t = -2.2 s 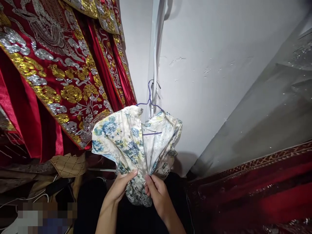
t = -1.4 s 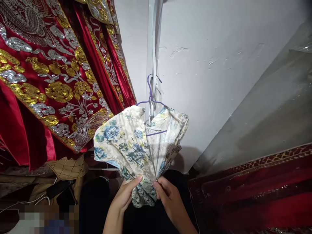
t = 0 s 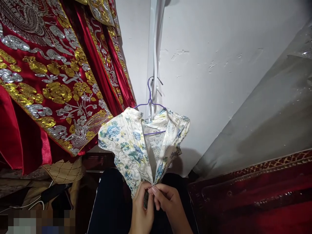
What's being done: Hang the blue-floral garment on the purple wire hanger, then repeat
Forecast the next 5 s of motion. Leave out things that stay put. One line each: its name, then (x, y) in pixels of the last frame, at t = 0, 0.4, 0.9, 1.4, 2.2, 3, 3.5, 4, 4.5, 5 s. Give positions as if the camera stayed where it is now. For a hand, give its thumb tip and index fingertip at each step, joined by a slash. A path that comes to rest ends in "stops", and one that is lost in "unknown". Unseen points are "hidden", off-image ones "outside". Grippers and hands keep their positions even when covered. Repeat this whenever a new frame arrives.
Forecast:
blue-floral garment: (141, 151) (142, 150) (144, 147) (148, 148) (146, 141) (156, 157) (154, 187) (151, 184) (142, 169) (140, 165)
left hand: (152, 190)/(155, 194) (150, 187)/(152, 193) (149, 186)/(149, 192) (148, 124)/(150, 111) (96, 124)/(98, 125) (131, 160)/(132, 163) (151, 179)/(152, 186) (150, 172)/(157, 164) (125, 172)/(119, 180) (119, 127)/(122, 127)
right hand: (153, 187)/(153, 202) (156, 153)/(150, 160) (159, 119)/(151, 126) (160, 125)/(152, 131) (151, 152)/(151, 162) (162, 169)/(159, 181) (156, 174)/(153, 186) (152, 182)/(149, 187) (161, 136)/(156, 121) (162, 140)/(161, 143)

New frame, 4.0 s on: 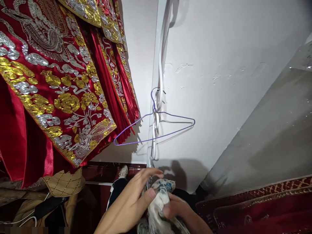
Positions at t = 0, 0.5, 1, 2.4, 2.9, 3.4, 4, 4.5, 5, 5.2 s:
blue-floral garment: (159, 205) (148, 185) (145, 180) (150, 209) outside (151, 161) (148, 167) (149, 162) (158, 166) (161, 165)
purple wire hanger: (156, 122) (156, 122) (158, 126) (136, 143) (155, 141) (163, 118) (168, 120) stops
left hand: (158, 190)/(165, 180) (129, 188)/(122, 197) (124, 138)/(127, 137) (144, 138)/(144, 138) (178, 156)/(177, 138) unknown
right hand: (160, 202)/(155, 208) (167, 148)/(162, 131) (169, 152)/(167, 156) (150, 154)/(144, 153) (161, 165)/(169, 138) (178, 148)/(182, 122) (165, 186)/(164, 204) (157, 198)/(159, 216) (172, 131)/(166, 139) (171, 137)/(164, 144)

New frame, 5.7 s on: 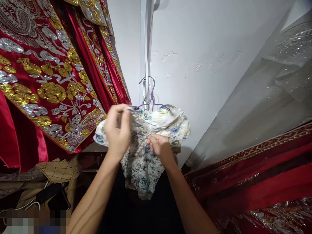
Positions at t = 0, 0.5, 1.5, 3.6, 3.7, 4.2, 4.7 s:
blue-floral garment: (144, 146) (146, 150) (146, 163) (153, 153) (156, 146) (166, 143) (142, 191)
purple wire hanger: (151, 106) (151, 106) (151, 106) (150, 107) (154, 99) (159, 90) (124, 137)
left hand: (125, 112)/(128, 111) (112, 149)/(113, 149) (130, 167)/(129, 168) (112, 115)/(113, 117) (113, 110)/(114, 111) (143, 116)/(140, 97) (136, 121)/(140, 127)
right hand: (150, 138)/(148, 145) (152, 172)/(150, 181) (156, 129)/(154, 123) (218, 124)/(196, 123) (222, 123)/(202, 122) (222, 139)/(215, 132) outside/(159, 184)

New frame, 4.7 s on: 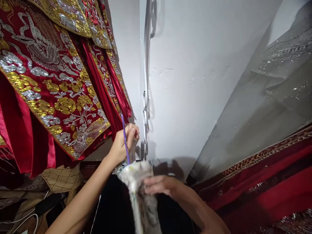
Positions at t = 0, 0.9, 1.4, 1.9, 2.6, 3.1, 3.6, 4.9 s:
blue-floral garment: (141, 195) (137, 151) (138, 155) (139, 155) (141, 153) (142, 161) (141, 150) (149, 197)
purple wire hanger: (126, 143) (144, 108) (140, 122) stops
left hand: (136, 129)/(140, 135) (106, 148)/(120, 145) (127, 173)/(129, 167) (137, 178)/(137, 172) (146, 181)/(146, 186) (144, 132)/(146, 126) (94, 139)/(94, 142) (143, 197)/(141, 200)
right hand: outside/(158, 190) (161, 126)/(167, 107) (152, 175)/(148, 186) (146, 182)/(146, 196) (156, 136)/(156, 141) (151, 132)/(148, 137) (152, 170)/(151, 178) (158, 170)/(161, 169)

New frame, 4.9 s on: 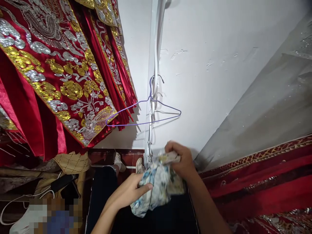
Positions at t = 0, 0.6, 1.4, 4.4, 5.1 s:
blue-floral garment: (157, 183) (152, 157) (153, 157) (146, 148) (141, 142)
purple wire hanger: (149, 110) (149, 110) (149, 110) (172, 109) (156, 101)
left hand: (151, 183)/(149, 186) (129, 159)/(124, 166) unknown
right hand: (167, 160)/(170, 158) (165, 133)/(162, 120) (178, 139)/(175, 137) (176, 135)/(186, 112) (170, 130)/(170, 119)

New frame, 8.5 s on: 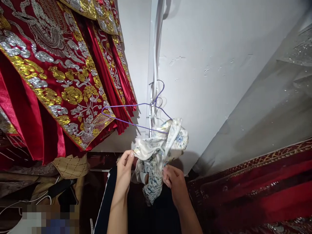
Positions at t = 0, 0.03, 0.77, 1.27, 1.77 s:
blue-floral garment: (159, 155) (158, 157) (158, 177) (146, 164) (151, 161)
left hand: (134, 153)/(137, 156) (134, 154)/(137, 156) (153, 165)/(156, 167) (122, 158)/(120, 163) (121, 144)/(119, 148)
right hand: (164, 166)/(166, 181) (162, 167)/(166, 182) (161, 155)/(164, 155) (166, 133)/(166, 134) (176, 136)/(176, 138)

